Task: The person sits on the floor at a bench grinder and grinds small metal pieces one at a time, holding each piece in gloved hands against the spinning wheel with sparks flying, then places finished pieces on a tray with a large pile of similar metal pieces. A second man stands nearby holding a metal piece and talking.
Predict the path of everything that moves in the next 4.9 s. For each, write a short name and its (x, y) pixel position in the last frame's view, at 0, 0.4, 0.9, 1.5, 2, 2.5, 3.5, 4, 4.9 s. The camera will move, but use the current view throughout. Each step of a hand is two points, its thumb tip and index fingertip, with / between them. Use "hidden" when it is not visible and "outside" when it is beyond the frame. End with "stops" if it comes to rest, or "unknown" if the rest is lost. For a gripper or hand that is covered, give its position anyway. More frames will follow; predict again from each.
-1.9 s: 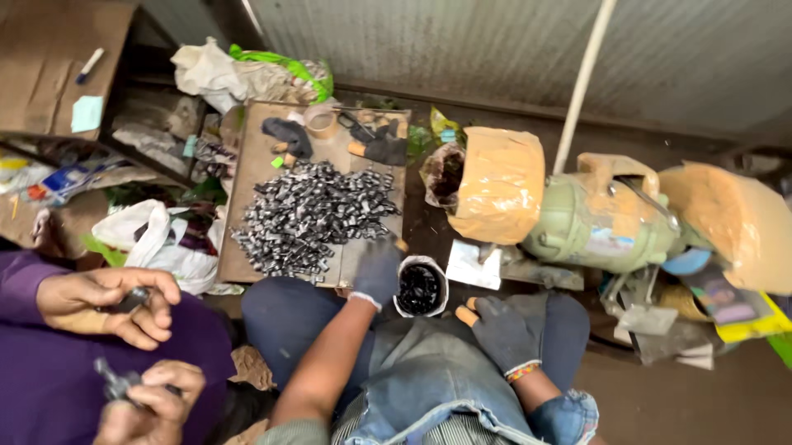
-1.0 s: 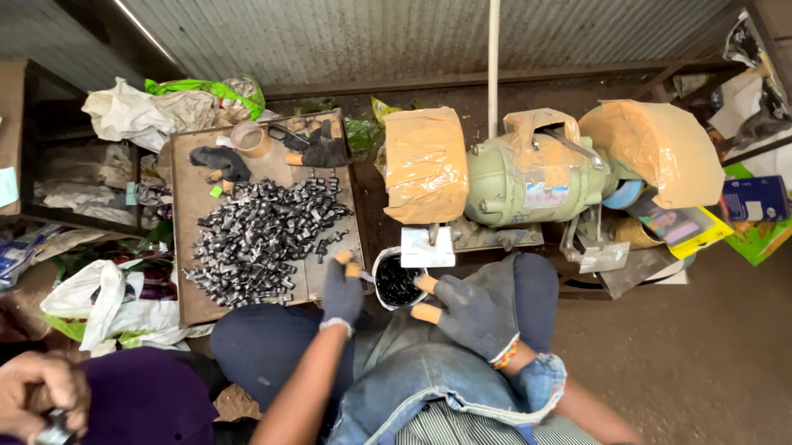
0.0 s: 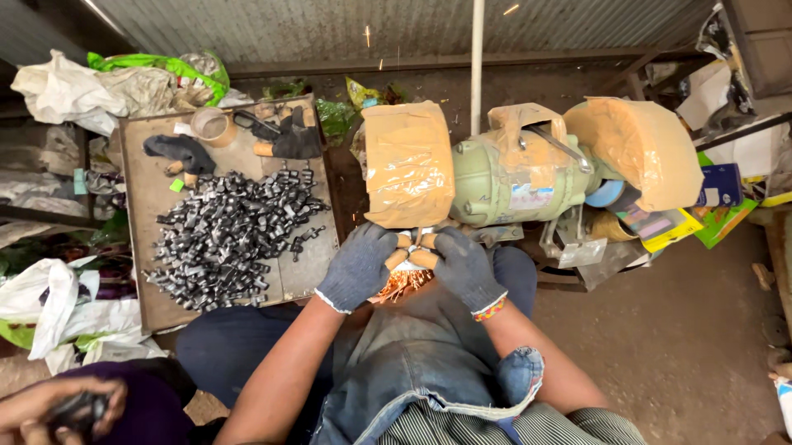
small metal piece: hidden hidden hidden (404, 265) (414, 233) (416, 230) hidden hidden hidden
left hand: (397, 257)/(393, 244) (387, 261)/(378, 246) (327, 236)/(326, 211) (397, 272)/(387, 248) (401, 243)/(398, 229) (397, 239)/(394, 227) (316, 258)/(309, 227) (398, 298)/(395, 258) (404, 254)/(391, 230)
right hand: (416, 254)/(431, 245) (410, 256)/(423, 246) (413, 301)/(423, 291) (413, 280)/(407, 272) (415, 247)/(426, 236) (413, 240)/(433, 224) (441, 296)/(416, 287) (396, 256)/(383, 234) (425, 249)/(434, 236)

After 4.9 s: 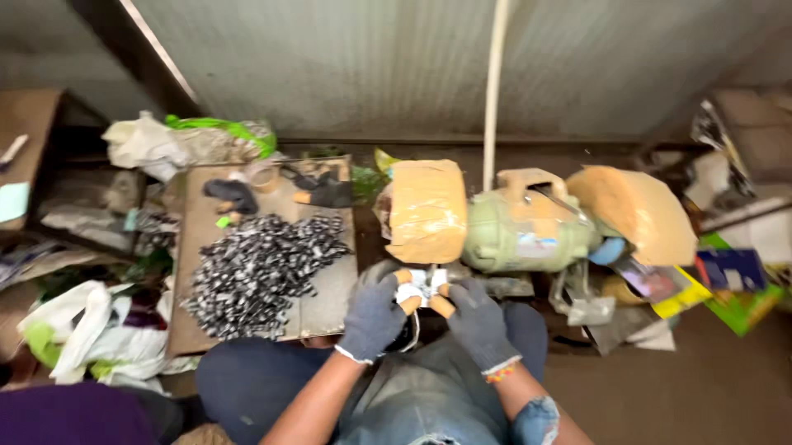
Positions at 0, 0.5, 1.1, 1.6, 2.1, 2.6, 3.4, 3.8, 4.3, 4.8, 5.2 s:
left hand: (416, 300)/(406, 278) (417, 294)/(413, 282) (407, 300)/(399, 290) (323, 287)/(323, 271) (399, 335)/(401, 318) (420, 306)/(426, 295) (411, 322)/(411, 300) (420, 305)/(414, 280) (420, 293)/(421, 279) (412, 295)/(411, 283) (407, 299)/(401, 285)
right hand: (435, 300)/(443, 288) (430, 298)/(441, 288) (427, 300)/(432, 290) (422, 342)/(427, 330) (425, 310)/(431, 300) (431, 304)/(438, 293) (434, 319)/(444, 299) (431, 315)/(438, 297) (430, 299)/(438, 288) (434, 299)/(426, 290) (425, 296)/(432, 286)

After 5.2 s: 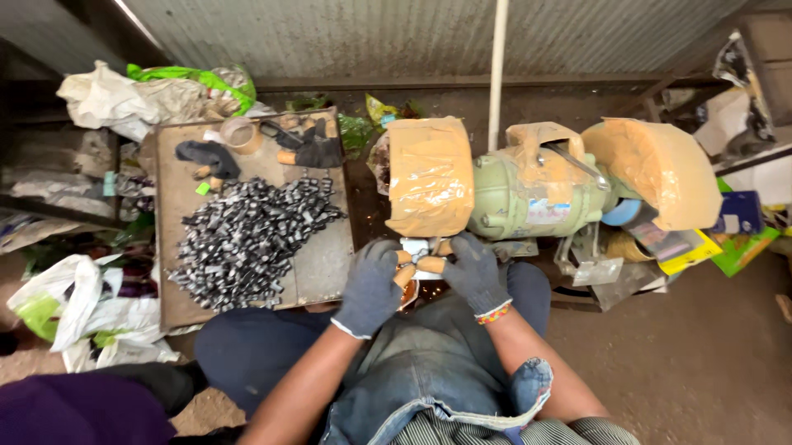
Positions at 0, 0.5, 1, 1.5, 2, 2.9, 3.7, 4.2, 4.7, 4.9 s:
small metal piece: hidden hidden hidden (421, 266) (432, 257) (417, 303) (400, 298) (437, 272) (435, 255) (432, 256)
left hand: (411, 270)/(404, 256) (324, 266)/(327, 241) (300, 255)/(301, 245) (412, 283)/(395, 252) (418, 265)/(412, 254) (410, 312)/(405, 296) (397, 312)/(389, 290) (429, 287)/(432, 255) (423, 257)/(423, 243) (417, 264)/(414, 255)
right hand: (429, 265)/(436, 254) (436, 316)/(446, 303) (430, 323)/(429, 312) (436, 282)/(438, 270) (434, 269)/(439, 256) (427, 309)/(440, 297) (410, 326)/(417, 281) (444, 291)/(448, 274) (435, 266)/(443, 256) (434, 269)/(442, 255)

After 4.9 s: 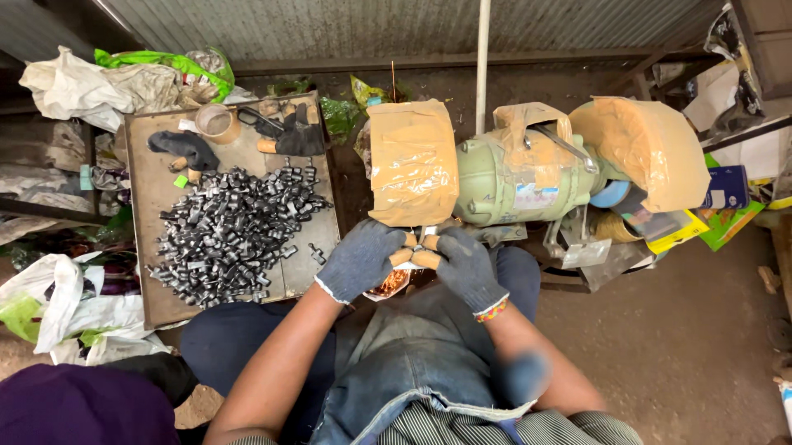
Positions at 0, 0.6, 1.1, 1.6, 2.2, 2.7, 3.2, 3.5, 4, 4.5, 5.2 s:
small metal piece: (317, 253) (317, 253) (358, 260) (408, 268) (417, 246) (405, 246) hidden hidden hidden hidden hidden
small metal piece: (287, 252) (287, 252) (287, 252) (287, 252) (287, 252) (287, 252) (334, 253) (365, 254) (422, 255) (418, 248) (410, 250)
left hand: (402, 256)/(398, 246) (396, 264)/(388, 250) (320, 263)/(331, 241) (394, 304)/(407, 269) (406, 254)/(401, 242) (398, 258)/(392, 246) (311, 254)/(299, 228) (317, 273)/(322, 253) (410, 262)/(400, 233) (408, 255)/(407, 241) (400, 264)/(394, 254)
right hand: (420, 261)/(427, 246) (409, 257)/(428, 241) (428, 307)/(419, 299) (411, 288)/(415, 267) (420, 262)/(424, 249) (413, 252)/(431, 239) (417, 300)/(430, 292) (419, 305)/(428, 289) (427, 267)/(433, 253) (423, 257)/(427, 244) (417, 258)/(431, 247)

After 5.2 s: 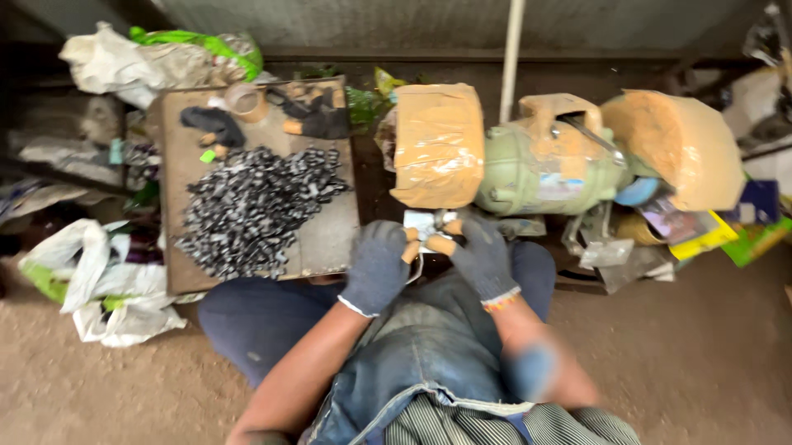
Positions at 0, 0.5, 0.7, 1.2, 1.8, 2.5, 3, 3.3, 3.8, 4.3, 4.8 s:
small metal piece: hidden hidden hidden (433, 262) (431, 246) (439, 243) (437, 232) (439, 234) (433, 235) (427, 232) hidden
left hand: (416, 249)/(410, 238) (311, 237)/(310, 229) (305, 239)/(306, 231) (430, 292)/(426, 272) (418, 257)/(414, 223) (421, 249)/(412, 224) (428, 232)/(427, 221) (424, 239)/(425, 228) (415, 245)/(419, 231) (418, 244)/(413, 225) (387, 257)/(376, 222)
right hand: (433, 244)/(448, 234) (447, 294)/(444, 282) (438, 290)/(446, 279) (445, 262)/(442, 252) (434, 263)/(443, 249) (448, 262)/(445, 246) (441, 243)/(447, 233) (443, 244)/(449, 233) (439, 242)/(447, 227) (437, 237)/(447, 228) (441, 296)/(446, 285)

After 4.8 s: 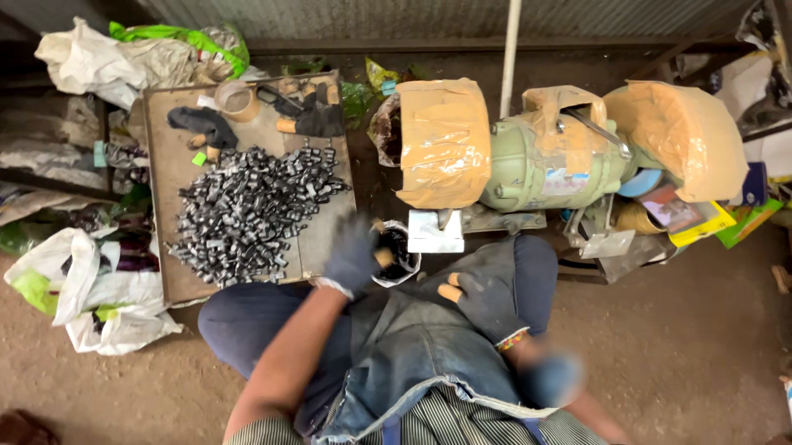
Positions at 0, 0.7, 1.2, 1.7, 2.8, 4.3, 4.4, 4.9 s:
small metal piece: hidden hidden hidden hidden (438, 238) (435, 232) (435, 231) (392, 294)
left hand: (389, 257)/(375, 221) (360, 239)/(344, 209) (356, 230)/(340, 225) (281, 194)/(289, 198) (422, 239)/(411, 227) (423, 247)/(416, 235) (422, 249)/(414, 238) (376, 271)/(391, 278)
right hand: (445, 295)/(450, 283) (474, 307)/(465, 298) (473, 311)/(465, 300) (405, 298)/(406, 278) (450, 252)/(452, 240) (447, 241)/(439, 239) (443, 242)/(440, 238) (426, 305)/(424, 279)

